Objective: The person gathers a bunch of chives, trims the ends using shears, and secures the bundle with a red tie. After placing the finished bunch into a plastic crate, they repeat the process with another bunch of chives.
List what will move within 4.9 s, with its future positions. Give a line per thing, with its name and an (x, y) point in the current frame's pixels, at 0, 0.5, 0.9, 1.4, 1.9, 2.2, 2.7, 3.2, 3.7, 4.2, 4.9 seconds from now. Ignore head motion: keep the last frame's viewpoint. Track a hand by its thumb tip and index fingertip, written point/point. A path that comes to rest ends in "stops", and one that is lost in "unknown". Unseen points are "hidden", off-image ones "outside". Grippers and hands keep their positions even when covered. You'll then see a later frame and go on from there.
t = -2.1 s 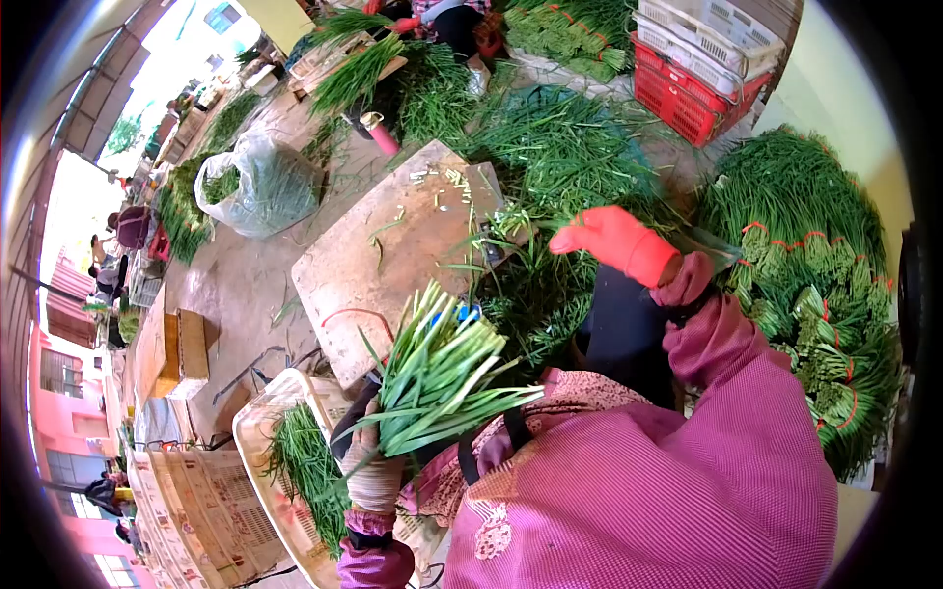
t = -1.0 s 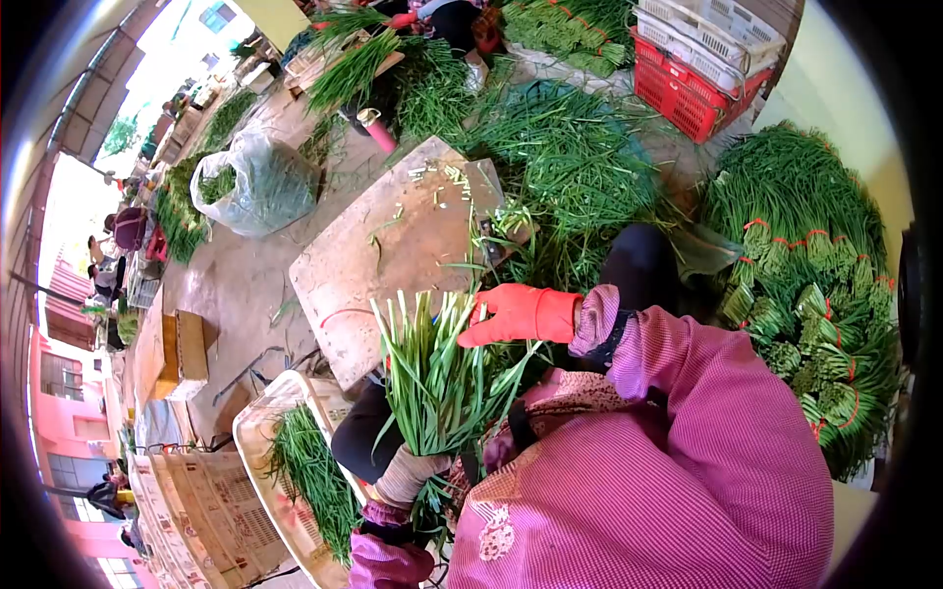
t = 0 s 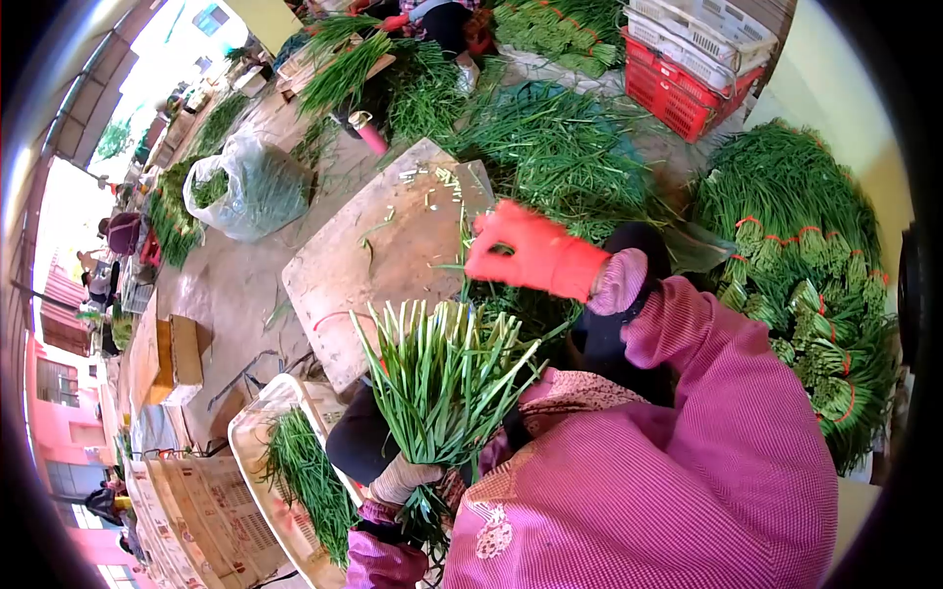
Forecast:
bunch of green chives: (435, 401) (427, 404) (430, 400) (429, 401) (435, 403) (438, 404) (437, 403) (454, 410) (428, 398) (426, 401) (418, 402)
left hand: (446, 475)/(452, 428) (436, 470)/(449, 446) (440, 473)/(450, 435) (440, 474)/(446, 431) (443, 477)/(449, 425) (444, 477)/(451, 423) (437, 479)/(446, 437) (446, 485)/(458, 442) (436, 468)/(448, 430) (425, 467)/(443, 441) (421, 467)/(433, 449)
right hand: (485, 267)/(487, 256) (520, 184)/(519, 175) (484, 318)/(478, 318) (493, 325)/(490, 337) (468, 341)/(465, 330) (476, 326)/(461, 315) (485, 334)/(468, 314) (493, 352)/(481, 352) (471, 356)/(482, 323) (486, 318)/(494, 296) (550, 189)/(554, 184)

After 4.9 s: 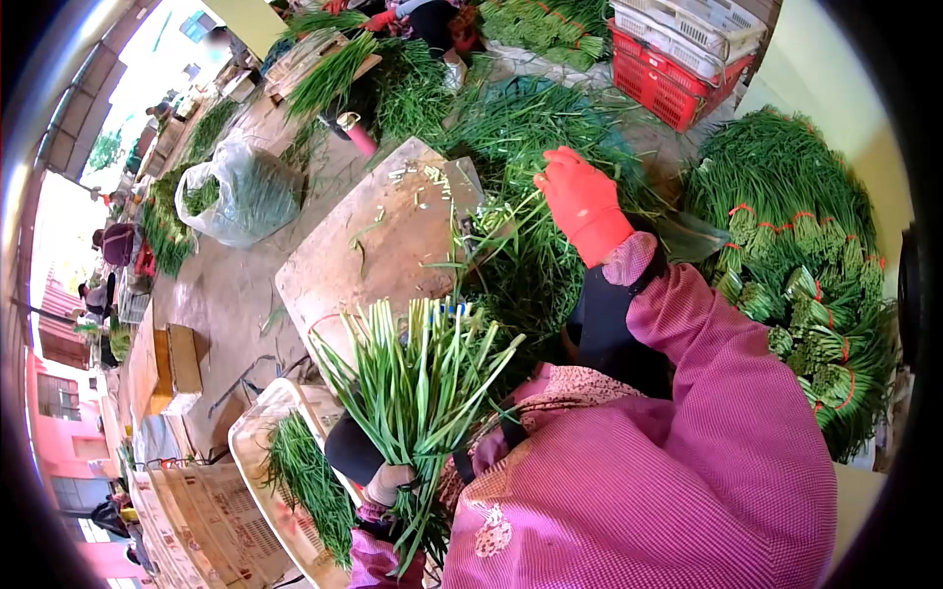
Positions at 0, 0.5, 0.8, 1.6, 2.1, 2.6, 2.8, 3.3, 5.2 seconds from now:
bunch of green chives: (413, 402) (413, 399) (414, 397) (420, 404) (420, 400) (413, 397) (412, 392) (411, 395) (403, 381)
left hand: (418, 467)/(430, 449) (414, 472)/(423, 466) (410, 470)/(426, 458) (419, 475)/(433, 458) (418, 479)/(438, 453) (420, 469)/(430, 453) (424, 473)/(431, 461) (429, 463)/(438, 453) (421, 457)/(432, 443)
right hand: (537, 184)/(542, 178) (470, 305)/(467, 308) (465, 301)/(470, 298) (500, 250)/(499, 242) (505, 227)/(498, 243) (527, 230)/(532, 229) (512, 287)/(512, 277) (473, 358)/(476, 344) (467, 307)/(450, 296)

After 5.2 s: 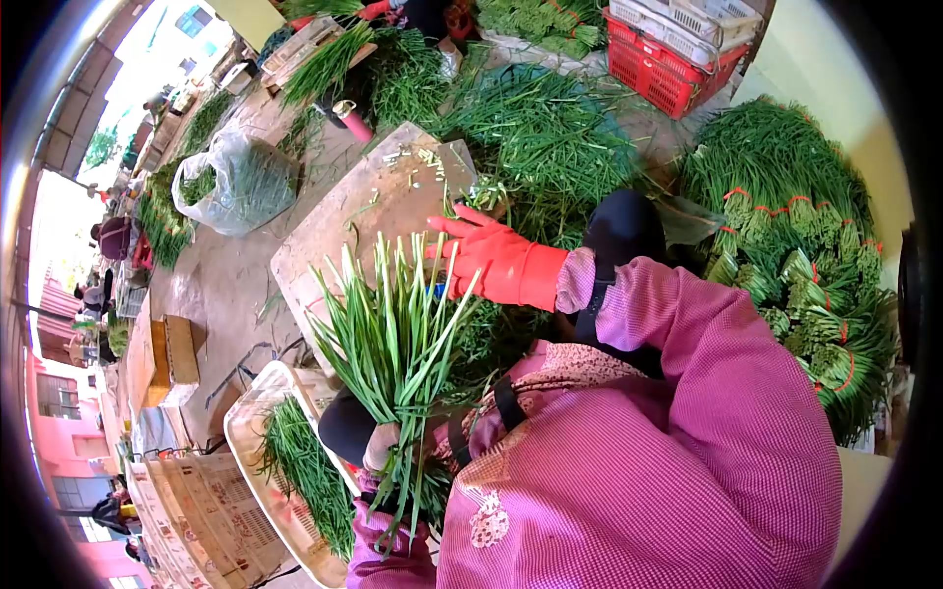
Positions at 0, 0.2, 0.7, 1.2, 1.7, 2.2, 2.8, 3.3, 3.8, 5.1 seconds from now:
bunch of green chives: (395, 356) (397, 353) (403, 358) (377, 344) (363, 362) (450, 354) (466, 387) (490, 374) (482, 383) (492, 381)
left hand: (413, 434)/(424, 420) (416, 426)/(425, 421) (402, 436)/(417, 434) (391, 422)/(405, 421) (368, 421)/(389, 421) (431, 438)/(408, 401) (408, 507)/(384, 462) (454, 393)/(477, 356) (442, 380)/(475, 367) (440, 376)/(478, 363)
right hand: (458, 278)/(441, 268) (463, 285)/(463, 272) (512, 187)/(515, 184) (432, 411)/(430, 389) (523, 192)/(522, 185) (437, 295)/(403, 340) (486, 305)/(453, 346) (477, 309)/(449, 337) (474, 346)/(501, 318) (449, 324)/(476, 323)

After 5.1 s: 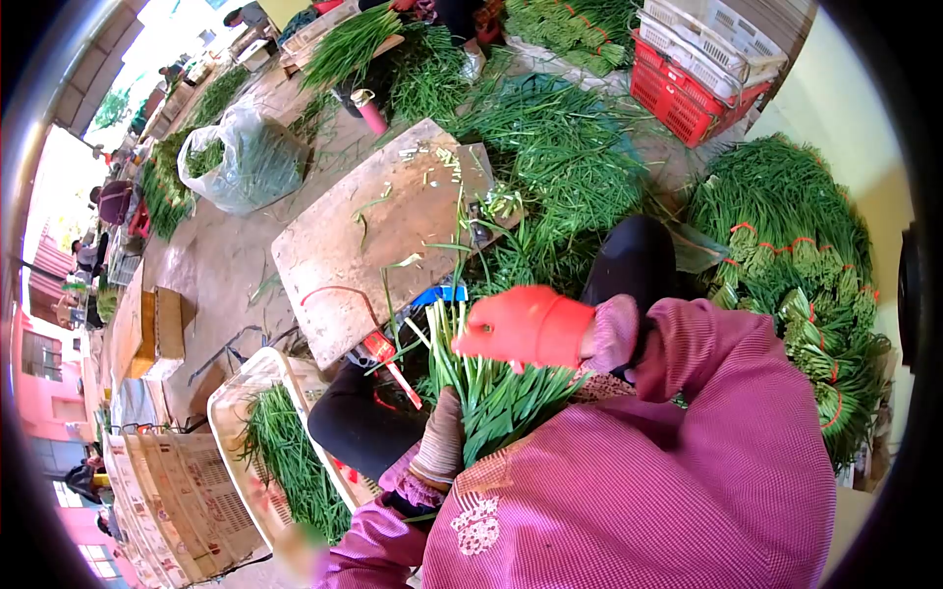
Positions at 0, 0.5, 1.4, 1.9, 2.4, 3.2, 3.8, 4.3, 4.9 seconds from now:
left hand: (447, 382)/(484, 372) (444, 383)/(479, 374) (445, 381)/(480, 380) (489, 401)/(498, 385) (467, 401)/(487, 388) (467, 396)/(477, 391) (463, 391)/(490, 384) (458, 394)/(481, 391) (466, 399)/(484, 389)
right hand: (465, 331)/(490, 333) (498, 254)/(500, 264) (469, 266)/(479, 271) (538, 269)/(544, 239) (530, 337)/(506, 322) (516, 349)/(519, 356) (540, 233)/(555, 230) (485, 320)/(494, 322) (522, 357)/(526, 358)

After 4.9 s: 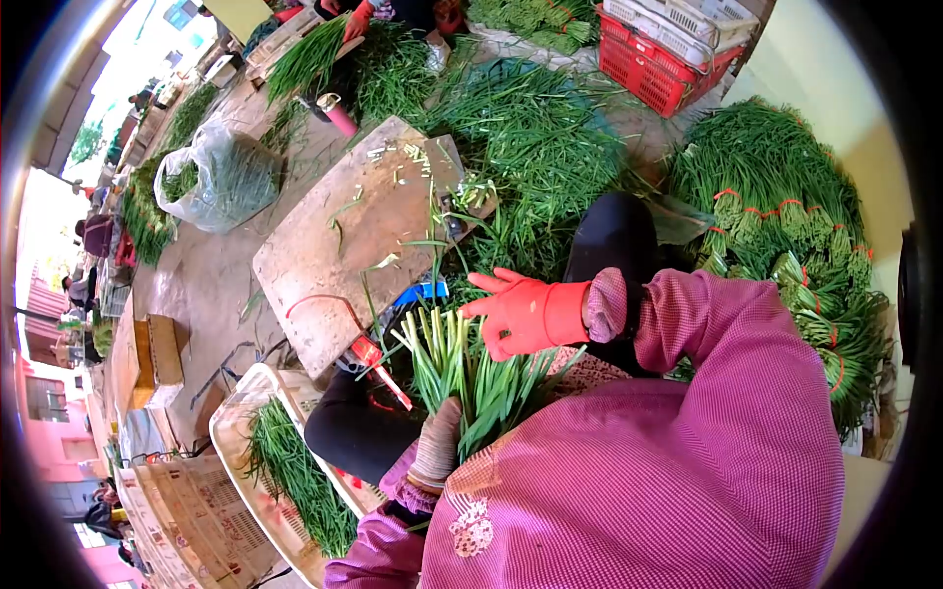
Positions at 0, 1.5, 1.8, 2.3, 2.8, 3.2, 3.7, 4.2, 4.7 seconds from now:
left hand: (451, 397)/(471, 384) (449, 396)/(466, 398) (453, 400)/(472, 395) (483, 414)/(473, 386) (469, 410)/(472, 391) (446, 396)/(476, 383) (461, 415)/(477, 388) (456, 413)/(474, 389) unknown
right hand: (503, 350)/(508, 350) (485, 363)/(493, 349) (481, 321)/(470, 302) (494, 296)/(492, 285) (542, 134)/(547, 125) (471, 206)/(467, 223) (466, 352)/(467, 342) (477, 278)/(488, 268) (505, 292)/(521, 287)

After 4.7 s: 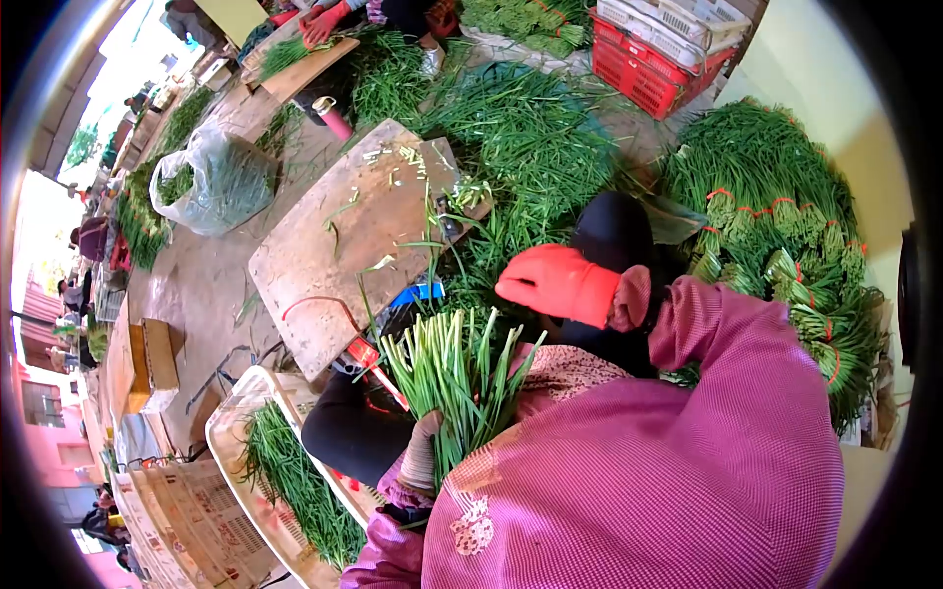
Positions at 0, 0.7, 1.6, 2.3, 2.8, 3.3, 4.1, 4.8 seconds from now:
bunch of green chives: (464, 388) (458, 391) (458, 391) (441, 389) (449, 393) (435, 392) (447, 395) (437, 298)
right hand: (502, 290)/(518, 285) (493, 203)/(501, 197) (513, 174)/(525, 165) (456, 398)/(460, 406) (479, 349)/(489, 362) (430, 340)/(411, 348) (394, 350)/(382, 345) (393, 169)/(388, 170)

